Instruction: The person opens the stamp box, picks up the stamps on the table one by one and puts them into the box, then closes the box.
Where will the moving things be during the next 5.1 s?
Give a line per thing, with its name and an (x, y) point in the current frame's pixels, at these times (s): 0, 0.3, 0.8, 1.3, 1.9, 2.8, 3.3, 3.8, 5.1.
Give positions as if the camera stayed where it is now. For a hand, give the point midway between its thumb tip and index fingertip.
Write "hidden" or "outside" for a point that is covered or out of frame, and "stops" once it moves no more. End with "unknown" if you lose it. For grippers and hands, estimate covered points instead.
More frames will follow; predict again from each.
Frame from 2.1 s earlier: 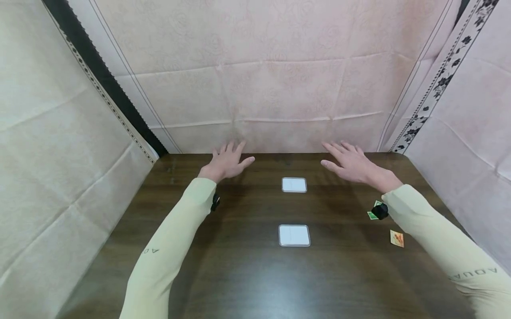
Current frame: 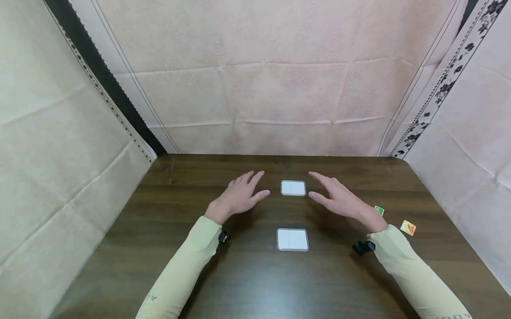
right hand: (308, 184) (306, 188) (301, 202) (295, 216) (294, 224) (293, 236) (294, 238) stops

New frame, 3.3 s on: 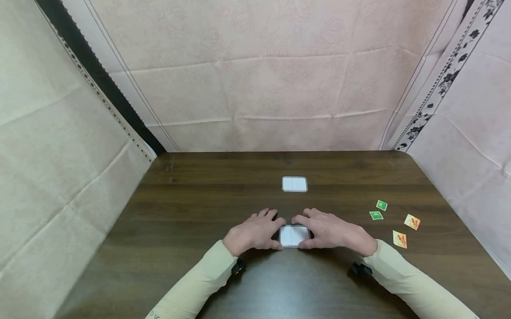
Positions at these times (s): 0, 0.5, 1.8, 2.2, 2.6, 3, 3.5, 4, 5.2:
clear plastic box lid: (295, 236) (295, 236) (297, 236) (297, 235) (296, 235) (297, 235) (297, 235) (299, 232) (304, 225)
right hand: (295, 235) (295, 237) (295, 238) (296, 238) (295, 237) (298, 237) (301, 237) (302, 234) (305, 227)

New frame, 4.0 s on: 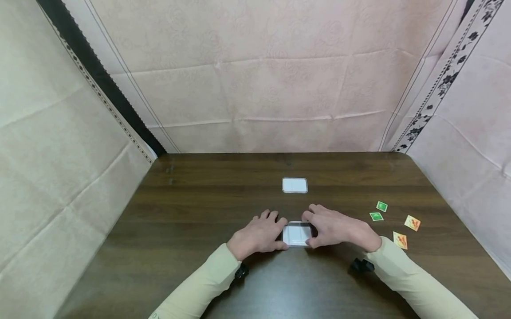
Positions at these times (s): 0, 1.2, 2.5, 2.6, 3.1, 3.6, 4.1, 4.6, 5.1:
clear plastic box lid: (299, 233) (304, 226) (302, 213) (301, 212) (298, 210) stops
right hand: (303, 235) (305, 227) (302, 215) (302, 214) (299, 211) (297, 211) stops

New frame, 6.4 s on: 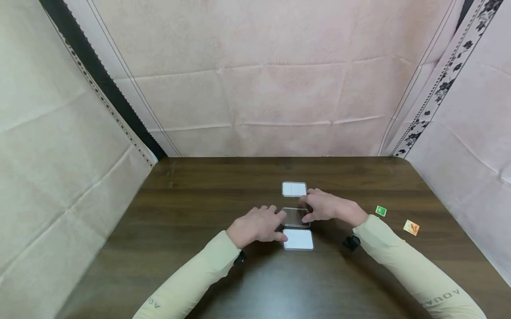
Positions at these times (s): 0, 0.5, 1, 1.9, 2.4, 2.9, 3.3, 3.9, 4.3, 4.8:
left hand: (284, 228) (280, 216) (281, 206) (285, 193) (287, 190) stops
right hand: (299, 212) (303, 203) (303, 196) (300, 189) (299, 187) (298, 187) (295, 186) (294, 187) stops

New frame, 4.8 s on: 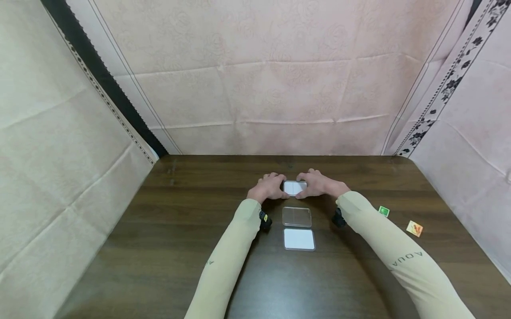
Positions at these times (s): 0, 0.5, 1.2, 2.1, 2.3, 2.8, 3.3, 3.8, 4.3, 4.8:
clear plastic box lid: (295, 188) (295, 188) (294, 188) (295, 187) (296, 187) (298, 184) (300, 181) (299, 177) (299, 174) (297, 172)
right hand: (294, 188) (294, 189) (294, 189) (295, 186) (296, 186) (299, 183) (300, 181) (300, 177) (300, 175) (298, 172)

